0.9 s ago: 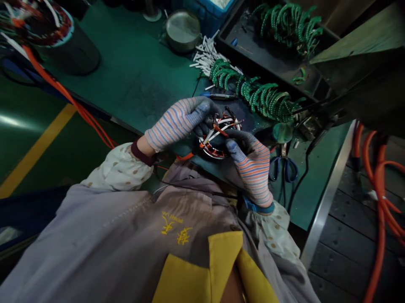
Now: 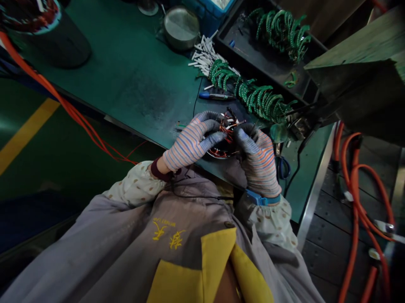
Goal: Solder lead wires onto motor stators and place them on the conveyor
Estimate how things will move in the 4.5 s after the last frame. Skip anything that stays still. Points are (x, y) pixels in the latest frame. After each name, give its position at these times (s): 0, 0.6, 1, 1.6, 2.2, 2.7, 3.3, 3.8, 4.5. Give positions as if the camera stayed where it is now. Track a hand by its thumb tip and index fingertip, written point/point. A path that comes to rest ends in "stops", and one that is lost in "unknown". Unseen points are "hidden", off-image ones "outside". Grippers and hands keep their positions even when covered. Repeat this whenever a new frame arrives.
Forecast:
left hand: (227, 135)/(223, 135) (225, 126)/(222, 128) (230, 123)/(222, 136) (231, 120)/(214, 137) (230, 122)/(216, 134) (231, 126)/(216, 135) (227, 127)/(212, 134) (222, 130)/(218, 133) (222, 132)/(216, 137)
right hand: (233, 126)/(232, 138) (233, 131)/(227, 138) (231, 129)/(225, 141) (233, 132)/(228, 134) (229, 142)/(225, 141) (224, 143)/(225, 141) (217, 135)/(224, 140) (222, 139)/(224, 138) (223, 143)/(230, 147)

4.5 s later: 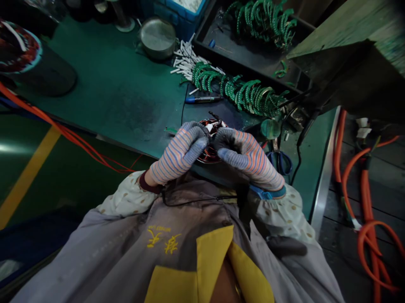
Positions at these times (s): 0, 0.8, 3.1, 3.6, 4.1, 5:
copper-wound motor stator with white sleeves: (211, 143) (211, 142) hidden (129, 85) stops
motor stator with orange cable: hidden hidden (388, 134) (341, 161) (276, 199) (253, 177)
left hand: (206, 139)/(204, 143) (209, 142)/(205, 148) (205, 69)/(197, 75) (190, 63)/(182, 59) (189, 70)/(184, 63) (268, 89)/(263, 91)
right hand: (206, 152)/(217, 153) (211, 156)/(223, 158) (371, 138)/(381, 140) unknown

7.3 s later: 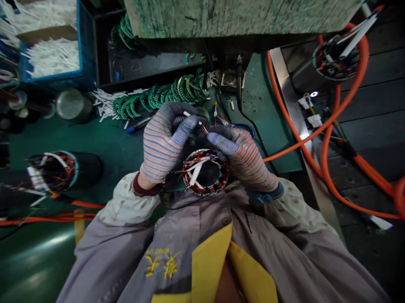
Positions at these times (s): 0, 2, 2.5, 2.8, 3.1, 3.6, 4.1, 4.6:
black soldering iron: (239, 72) (239, 72) (239, 72) (232, 104) (225, 138) (227, 143) (232, 161) (229, 157)
short white insulating sleeve: (192, 118) (210, 128) (201, 142) stops
left hand: (204, 112)/(195, 114) (204, 131)/(197, 131) (203, 130)/(193, 133) (201, 128)/(193, 130) (197, 130)/(195, 131) (196, 127)/(192, 126) (194, 131)/(191, 131) (195, 133)/(191, 131)
right hand: (197, 133)/(208, 146) (207, 139)/(209, 134) (242, 97)/(232, 107) unknown

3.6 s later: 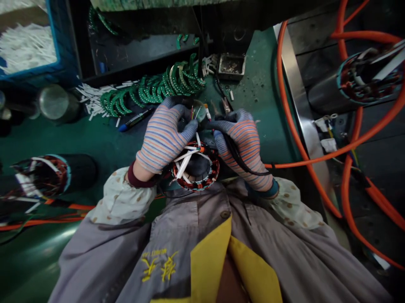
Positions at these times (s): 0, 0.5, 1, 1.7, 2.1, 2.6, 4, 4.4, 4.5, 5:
black soldering iron: (227, 139) (232, 157) (230, 154) (237, 141) (226, 132) (229, 149) hidden (232, 151) (237, 147) (223, 132)
right hand: (209, 129)/(202, 122) (216, 160)/(206, 154) (214, 156)/(205, 150) (215, 140)/(208, 132) (207, 125)/(199, 115) (213, 146)/(203, 143) unknown

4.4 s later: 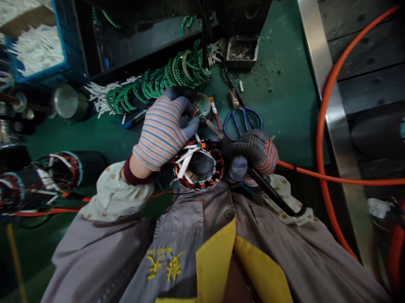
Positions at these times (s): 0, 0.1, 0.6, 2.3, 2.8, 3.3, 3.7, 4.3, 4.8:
black soldering iron: (237, 153) (241, 150) (228, 131) hidden (227, 131) (233, 150) (233, 146) (231, 141) (236, 140)
left hand: (193, 118)/(190, 117) (193, 118)/(190, 117) (193, 118)/(192, 118) (194, 114)/(192, 115) (192, 112)/(192, 112) (190, 114)/(188, 114) (193, 112)/(190, 113) (187, 112)/(189, 113) (186, 113)/(184, 108)
right hand: (221, 154)/(213, 150) (234, 151)/(219, 144) (211, 117)/(201, 108) unknown

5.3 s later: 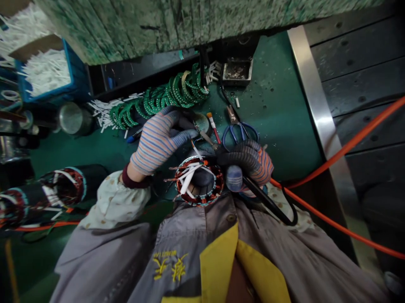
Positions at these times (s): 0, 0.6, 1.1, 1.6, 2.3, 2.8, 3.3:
black soldering iron: (231, 164) (231, 166) (303, 122) (240, 64) stops
blue-handled scissors: (238, 129) (238, 129) (238, 129) (238, 129) (236, 139) (239, 144) (237, 132)
blue and black marker pen: (134, 137) (134, 137) (134, 137) (134, 137) (134, 137) (134, 137) (148, 127)
curved green circuit board: hidden hidden hidden (197, 133) (199, 125) (203, 122) (169, 141)
short white insulating sleeve: (197, 151) (197, 151) (197, 151) (197, 151) (197, 151) (197, 151) (210, 163)
left hand: (192, 131)/(188, 131) (188, 129)/(187, 129) (187, 128)/(185, 129) (190, 123)/(189, 107) (187, 129)/(189, 112) (196, 131)/(199, 110) (149, 133)/(144, 127)
right hand: (221, 165)/(215, 163) (220, 163)/(215, 161) (283, 128)/(277, 102) (234, 101)/(237, 87) (238, 143)/(228, 126) (232, 147)/(228, 137) (217, 190)/(200, 188)

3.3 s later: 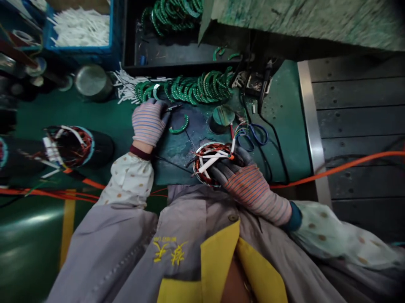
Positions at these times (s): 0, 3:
blue and black marker pen: (168, 109) (145, 130)
left hand: (165, 116)/(161, 110) (219, 140)/(231, 137)

